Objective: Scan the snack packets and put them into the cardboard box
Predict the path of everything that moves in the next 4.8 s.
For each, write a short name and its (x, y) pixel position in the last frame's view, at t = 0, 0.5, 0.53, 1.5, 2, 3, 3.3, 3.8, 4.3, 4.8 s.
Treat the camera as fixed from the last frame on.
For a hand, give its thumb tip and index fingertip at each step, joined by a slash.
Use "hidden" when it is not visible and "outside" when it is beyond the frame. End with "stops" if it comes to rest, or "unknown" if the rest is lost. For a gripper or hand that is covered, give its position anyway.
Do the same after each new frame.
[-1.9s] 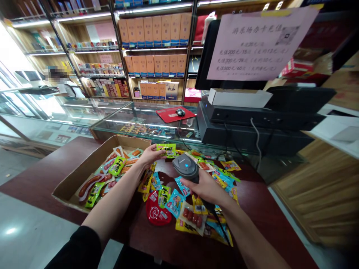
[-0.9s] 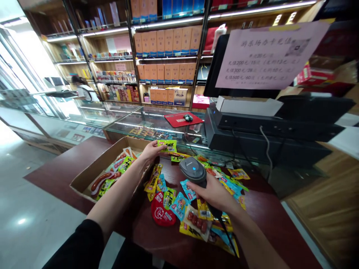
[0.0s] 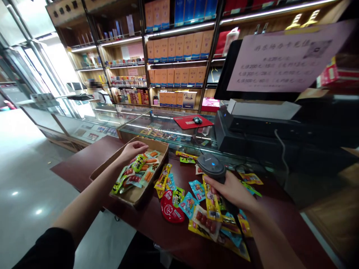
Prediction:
gray handheld barcode scanner: (213, 168) (218, 166) (218, 166) (215, 166) (201, 173) (199, 174) (199, 174) (199, 175) (213, 169) (219, 167)
lime green snack packet: (188, 160) (188, 160) (188, 160) (183, 157) (180, 155) (179, 156) (179, 155) (142, 147) hidden hidden
left hand: (148, 147)/(146, 147) (191, 156)/(188, 157) (191, 156)/(188, 157) unknown
right hand: (204, 178)/(212, 185) (210, 175)/(211, 175) (210, 175)/(211, 175) (208, 174)/(211, 177) (196, 182)/(195, 176) (194, 183)/(193, 176) (194, 183)/(193, 177) (192, 185)/(198, 188) (204, 177)/(210, 183) (212, 175)/(213, 177)

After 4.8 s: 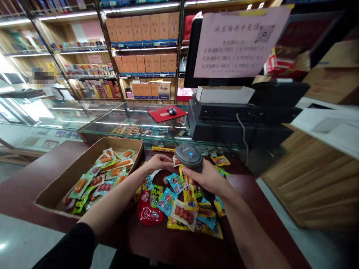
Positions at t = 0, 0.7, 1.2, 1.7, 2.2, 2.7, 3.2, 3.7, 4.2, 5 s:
gray handheld barcode scanner: (190, 159) (185, 160) (177, 165) (177, 166) (177, 166) (177, 166) (172, 171) (192, 159) (210, 152) (186, 160)
small blue snack packet: (175, 182) (172, 177) (156, 153) (156, 152) (156, 153) (152, 147) (97, 169) hidden hidden hidden
yellow-backed mini sausage packet: hidden hidden hidden hidden hidden hidden hidden (174, 164) (184, 158) hidden
left hand: (174, 165)/(172, 162) (171, 176)/(167, 171) (155, 153)/(151, 149) (154, 153)/(149, 149) (154, 154)/(150, 149) (150, 148)/(144, 145) (89, 158)/(87, 156) (136, 153)/(134, 151) (188, 165)/(188, 159) (159, 176)/(161, 167)
right hand: (182, 169)/(185, 171) (178, 171)/(182, 172) (172, 176)/(175, 173) (171, 177)/(176, 175) (172, 176)/(176, 175) (171, 177)/(177, 177) (165, 184)/(174, 184) (183, 170)/(191, 177) (200, 161)/(204, 167) (178, 169)/(185, 171)

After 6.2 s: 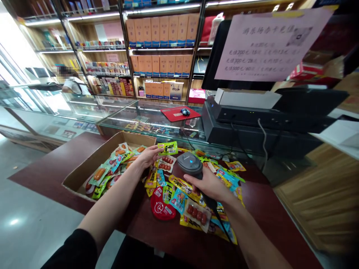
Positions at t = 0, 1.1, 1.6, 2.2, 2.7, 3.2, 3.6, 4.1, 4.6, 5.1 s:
gray handheld barcode scanner: (189, 167) (187, 169) (190, 168) (193, 165) (204, 160) (203, 160) (200, 161) (199, 162) (195, 164) (195, 164)
lime green snack packet: (168, 148) (170, 151) (146, 141) (122, 166) stops
yellow-backed mini sausage packet: (164, 166) (164, 166) (164, 166) (164, 166) (164, 166) (167, 167) (173, 156) stops
left hand: (165, 150)/(165, 148) (169, 152)/(166, 151) (143, 142)/(142, 141) (119, 143)/(119, 143) (176, 159)/(175, 157) (168, 172)/(170, 171) (173, 153)/(171, 150) (173, 153)/(171, 147) (176, 154)/(175, 150) (176, 157)/(174, 152)
right hand: (184, 176)/(187, 177) (182, 177)/(184, 175) (182, 178)/(190, 184) (185, 176)/(193, 183) (197, 170)/(203, 177) (196, 169)/(203, 176) (194, 170)/(201, 176) (192, 171)/(197, 174) (189, 173)/(189, 168) (189, 173)/(190, 169)

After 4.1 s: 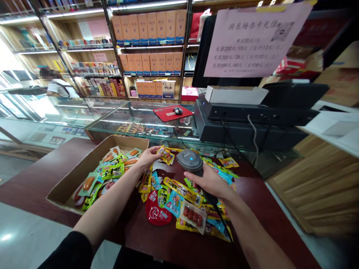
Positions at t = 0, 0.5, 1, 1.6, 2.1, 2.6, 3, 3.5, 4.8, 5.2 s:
gray handheld barcode scanner: (191, 163) (187, 165) (187, 166) (187, 166) (191, 166) (188, 168) (198, 163) (198, 160) (190, 165) (190, 165)
yellow-backed mini sausage packet: (165, 155) (168, 156) (168, 156) (168, 157) (142, 148) hidden hidden hidden hidden hidden
yellow-backed mini sausage packet: (163, 161) (163, 161) (163, 161) (163, 161) (163, 161) (163, 161) (163, 161) (169, 159) stops
left hand: (166, 155)/(164, 148) (168, 156)/(168, 151) (169, 159)/(167, 154) (169, 160)/(168, 154) (144, 151)/(143, 144) (97, 152)/(97, 147) (163, 147)/(161, 143) (168, 163)/(171, 155) (172, 158)/(170, 156) (172, 159)/(171, 157)
right hand: (184, 174)/(190, 176) (182, 176)/(182, 170) (182, 176)/(182, 171) (182, 176)/(182, 170) (184, 179)/(192, 185) (181, 182)/(190, 185) (189, 174)/(198, 179) (192, 171)/(197, 174) (185, 175)/(186, 171) (185, 175)/(185, 168)

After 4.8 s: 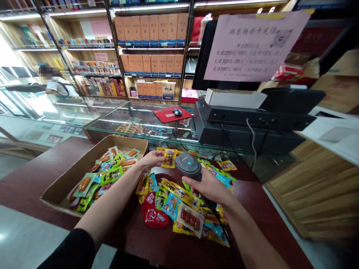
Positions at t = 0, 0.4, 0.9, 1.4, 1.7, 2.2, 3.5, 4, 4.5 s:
gray handheld barcode scanner: (188, 167) (188, 167) (189, 168) (188, 170) (183, 176) (193, 168) (196, 164) (191, 167) (192, 166)
yellow-backed mini sausage packet: (167, 158) (168, 158) (167, 158) (135, 150) (127, 156) (113, 167) stops
long yellow snack packet: (181, 194) (181, 194) (181, 194) (181, 194) (181, 194) (181, 194) (171, 170) (170, 160) (170, 161)
left hand: (170, 160)/(169, 157) (170, 160)/(169, 158) (170, 159)/(168, 157) (134, 153)/(134, 150) (97, 157)/(101, 153) (158, 161)/(159, 156) (171, 175)/(171, 172) (172, 166)/(168, 160) (172, 166)/(170, 161)
right hand: (183, 177)/(184, 173) (183, 178)/(183, 170) (183, 178)/(184, 174) (181, 185)/(189, 187) (175, 189)/(187, 193) (186, 180)/(193, 182) (189, 174)/(195, 178) (185, 178)/(188, 179) (186, 178)/(189, 179)

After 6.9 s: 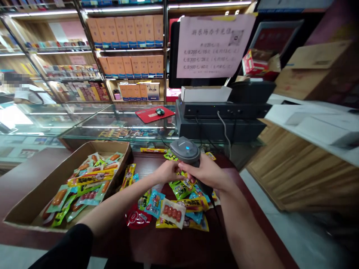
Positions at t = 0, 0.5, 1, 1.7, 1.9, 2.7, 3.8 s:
gray handheld barcode scanner: (187, 153) (232, 161) (197, 164) (181, 166) (188, 166) (167, 146) (158, 155)
long yellow snack packet: (192, 204) (192, 204) (192, 204) (187, 237) (183, 238) hidden hidden
clear packet of red sausages: (172, 213) (159, 215) (146, 216) hidden hidden hidden hidden
blue cartoon snack packet: (155, 203) (155, 203) (131, 210) hidden hidden (147, 182) (147, 182)
left hand: (186, 179)/(182, 175) (219, 219)/(219, 195) (166, 185)/(167, 175) (153, 215)/(167, 198) (162, 211)/(175, 189) (143, 153)/(141, 151) (147, 156)/(148, 153)
right hand: (179, 165)/(182, 165) (222, 170)/(217, 160) (189, 175)/(188, 164) (173, 178)/(171, 164) (179, 177)/(176, 162) (160, 154)/(159, 148) (150, 164)/(155, 169)

